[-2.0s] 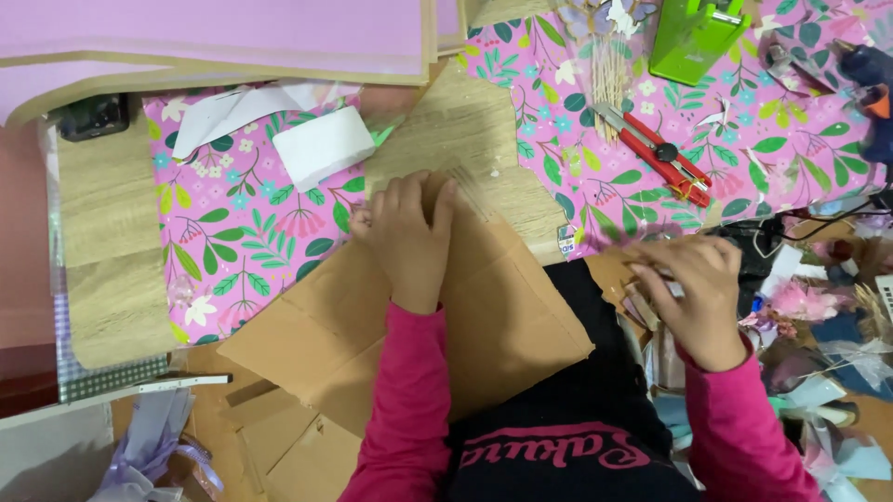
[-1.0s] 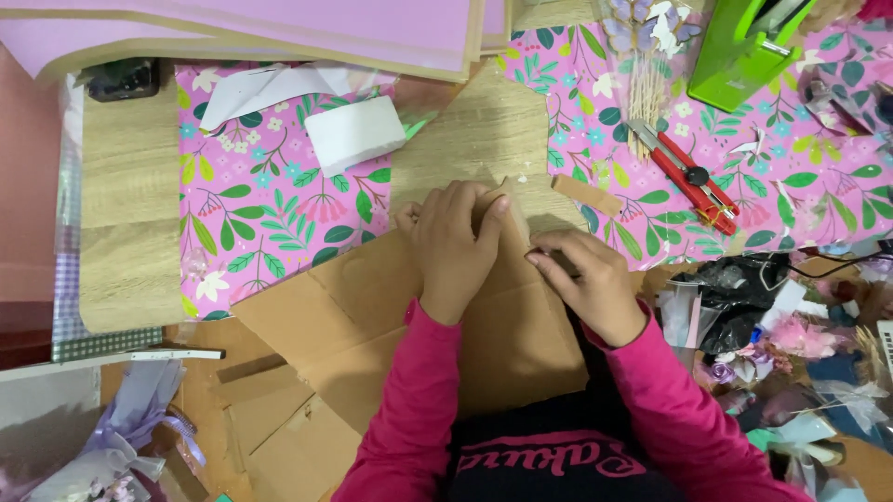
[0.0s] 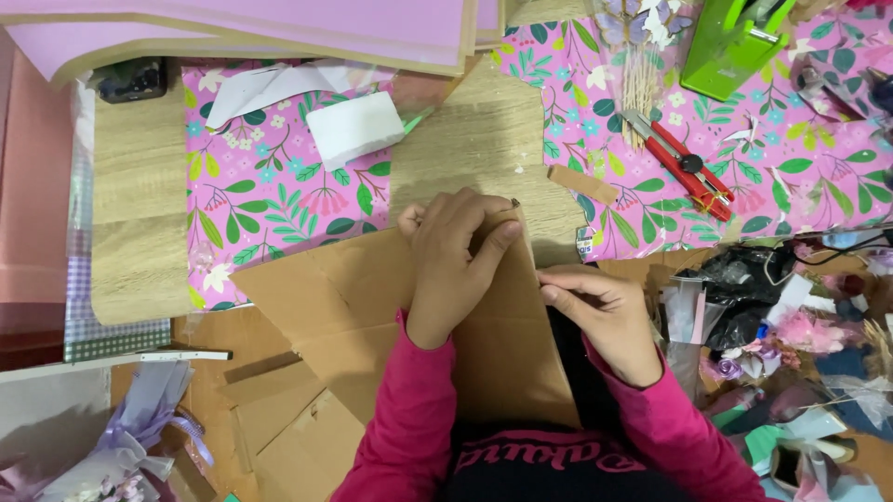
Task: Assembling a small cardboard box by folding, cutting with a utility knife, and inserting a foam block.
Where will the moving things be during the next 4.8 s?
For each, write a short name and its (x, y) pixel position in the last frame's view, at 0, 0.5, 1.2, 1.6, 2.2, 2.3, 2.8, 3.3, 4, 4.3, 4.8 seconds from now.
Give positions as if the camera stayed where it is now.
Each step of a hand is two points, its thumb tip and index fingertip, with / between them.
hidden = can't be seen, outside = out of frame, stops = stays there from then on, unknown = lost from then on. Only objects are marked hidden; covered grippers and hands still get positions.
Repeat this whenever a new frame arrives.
large brown cardboard sheet: (423, 335) (427, 331) (430, 328) (432, 329) (430, 328) (428, 327) (428, 327) (430, 324) (430, 320) (427, 318) (421, 314)
small crumpled cardboard scrap: hidden hidden hidden hidden hidden hidden hidden hidden (564, 272) (564, 280) (564, 293)
left hand: (525, 223)/(513, 217) (534, 224)/(518, 213) (540, 226)/(523, 212) (544, 227)/(528, 213) (530, 222)/(517, 214) (530, 226)/(516, 217) (518, 222)/(501, 212) (530, 221)/(513, 212) (531, 211)/(511, 204) (523, 208)/(507, 199) (508, 198)/(491, 195)
right hand: (544, 290)/(536, 278) (553, 279)/(545, 281) (558, 279)/(549, 284) (563, 279)/(554, 284) (547, 283)/(556, 260) (547, 280)/(554, 270) (567, 289)/(567, 288) (551, 282)/(547, 273) (564, 286)/(564, 279) (543, 278)/(543, 266) (570, 292)/(570, 292)

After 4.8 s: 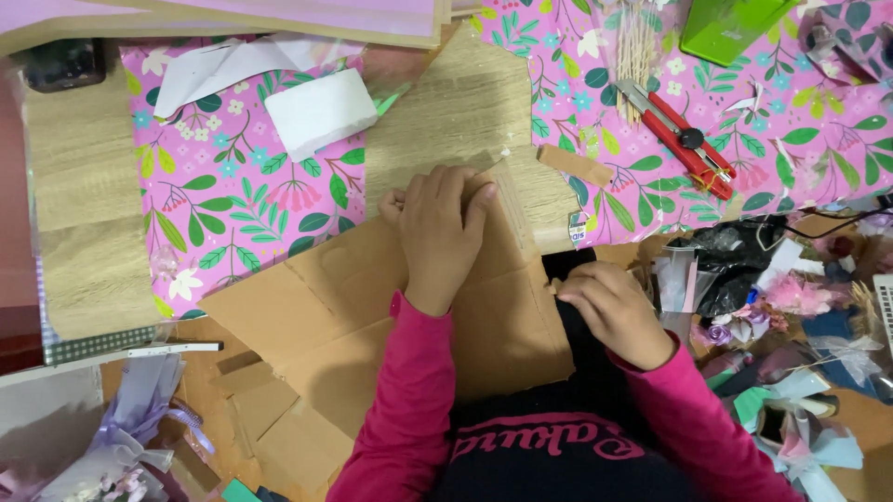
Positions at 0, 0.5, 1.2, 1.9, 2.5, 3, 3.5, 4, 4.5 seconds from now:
large brown cardboard sheet: (405, 314) (406, 283) (403, 300) (405, 314) (420, 303) (408, 304) stops
red utility knife: (679, 137) (679, 137) (679, 137) (679, 137) (684, 132) (596, 255) (600, 272) (612, 275) (628, 269)
small crumpled cardboard scrap: (555, 286) (624, 119) (610, 117) stops
left hand: (493, 186)/(474, 183) (459, 142)/(446, 154) (480, 161)/(467, 169) (516, 196)/(481, 186) (483, 181)/(482, 157) (577, 259)/(576, 215) (581, 277)/(577, 242) (592, 273)/(600, 234) (609, 285)/(614, 241)
right hand: (562, 282)/(561, 282) (634, 127)/(647, 102) (542, 292)/(534, 283) (549, 291)/(546, 293) (670, 150)/(694, 125) (590, 263)/(615, 252) (586, 288)/(604, 265) (605, 302)/(626, 217) (610, 279)/(656, 215)

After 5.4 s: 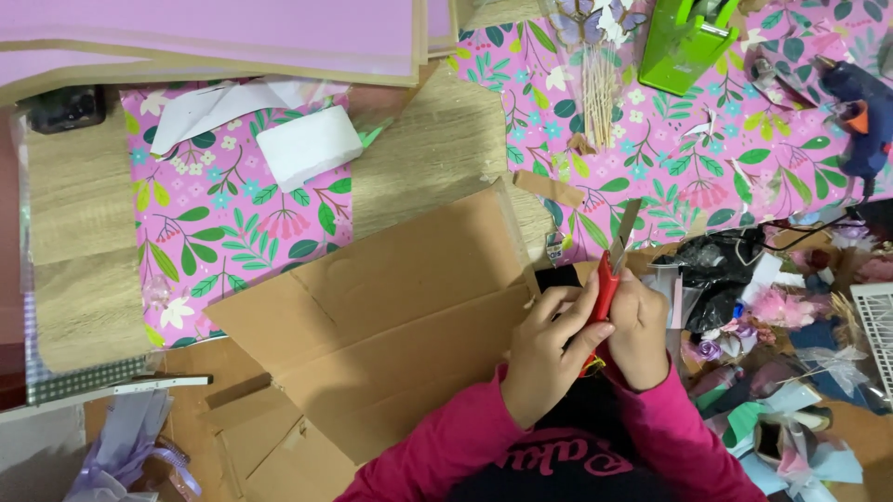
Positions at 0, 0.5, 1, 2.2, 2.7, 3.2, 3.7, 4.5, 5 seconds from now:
large brown cardboard sheet: (395, 321) (395, 321) (423, 364) (450, 348) (425, 332) (424, 308) (426, 310) (425, 317) (427, 323)
red utility knife: (607, 286) (613, 305) (654, 267) (732, 325) (576, 276) (568, 250) (566, 247) (563, 257) (566, 261)
left hand: (608, 324)/(598, 278) (603, 327)/(607, 284) (560, 299)/(553, 267) (592, 290)/(583, 302) (549, 244)/(540, 240) (531, 221)/(540, 240) (539, 222)/(544, 241) (548, 226)/(544, 241) (550, 230)/(546, 245)
right hand: (623, 280)/(618, 311) (617, 281)/(587, 291) (605, 263)/(617, 229) (718, 353)/(703, 302) (582, 294)/(583, 251) (578, 297)/(584, 254) (586, 311)/(578, 245) (586, 318)/(579, 247) (585, 320)/(579, 250)

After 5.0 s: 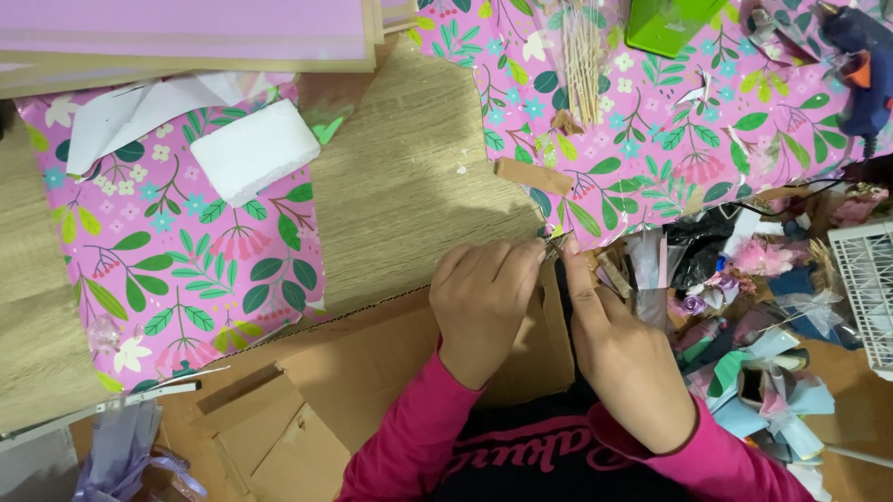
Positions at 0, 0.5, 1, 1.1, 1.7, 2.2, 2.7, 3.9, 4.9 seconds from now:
large brown cardboard sheet: (412, 356) (416, 354) (419, 354) (418, 356) (418, 361) (418, 358) (417, 358) (419, 356) (430, 358)
red utility knife: (561, 276) (561, 277) (562, 278) (570, 282) (760, 208) (750, 202) (756, 206) (763, 201) (690, 169)
left hand: (539, 236)/(537, 254) (542, 238)/(539, 251) (545, 242)/(542, 250) (545, 243)/(540, 260) (528, 248)/(548, 271) (538, 251)/(550, 268) (540, 250)/(551, 271) (554, 251)/(555, 269) (541, 258)/(548, 271)
right hand: (581, 321)/(571, 249) (581, 321)/(571, 253) (574, 319)/(572, 253) (580, 316)/(586, 262) (661, 206)/(633, 231) (663, 201)/(633, 221) (663, 208)/(631, 221) (642, 228)/(653, 250) (639, 161)/(647, 140)

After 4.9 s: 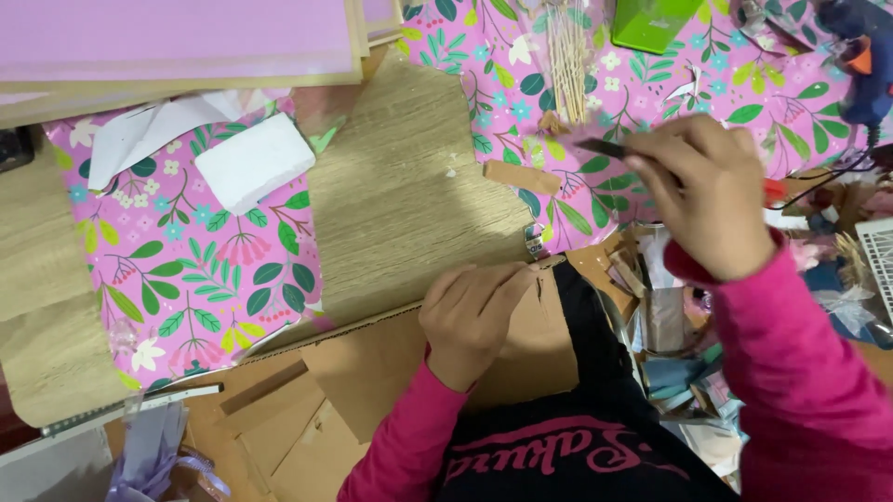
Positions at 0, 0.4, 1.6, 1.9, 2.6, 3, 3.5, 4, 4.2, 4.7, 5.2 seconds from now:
large brown cardboard sheet: (419, 360) (380, 316) (392, 326) stops
red utility knife: (677, 167) (569, 145) (495, 205) (490, 205) (530, 203) (541, 212) (551, 229) (571, 264) (584, 277) (614, 309) (630, 318)
left hand: (524, 261)/(530, 274) (377, 157)/(364, 157) (437, 192)/(403, 154) (434, 192)/(402, 155) (430, 193)/(400, 157) (430, 193)/(398, 151) (429, 193)/(398, 154) (428, 193)/(394, 152) (425, 196)/(397, 157) (466, 203)/(400, 154) (469, 197)/(406, 155)
right hand: (626, 162)/(632, 141) (503, 136)/(511, 124) (427, 159)/(392, 128) (422, 160)/(388, 127) (443, 165)/(408, 140) (454, 175)/(419, 146) (470, 199)/(428, 163) (492, 213)/(449, 204) (480, 215)/(470, 229) (547, 252)/(489, 227) (541, 252)/(547, 263)

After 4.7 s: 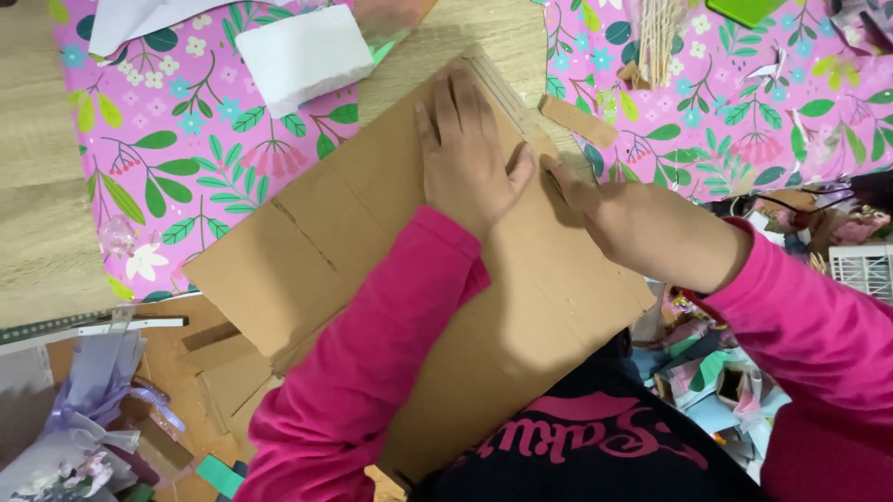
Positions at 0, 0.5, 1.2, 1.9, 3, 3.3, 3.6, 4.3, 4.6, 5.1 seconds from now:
large brown cardboard sheet: (419, 265) (419, 265) (419, 265) (419, 265) (419, 265) (419, 265) (419, 265) (405, 244) (395, 244) (383, 249)
red utility knife: (670, 279) (680, 291) hidden hidden (737, 434) (759, 169) (619, 65) (630, 76) stops
left hand: (526, 148)/(468, 78) (532, 142)/(475, 81) (539, 146)/(471, 81) (548, 147)/(473, 74) (538, 143)/(469, 74) (530, 146)/(476, 73) (533, 150)/(472, 78) (512, 111)/(454, 41) (664, 362)/(640, 360) (624, 307)/(607, 283)
right hand: (609, 212)/(553, 176) (600, 211)/(605, 224) (628, 234)/(576, 213) (661, 298)/(607, 252) (722, 379)/(687, 323) (745, 123)/(760, 118) (589, 43)/(594, 22) (628, 285)/(628, 233) (615, 287)/(625, 238) (605, 310)/(616, 263)

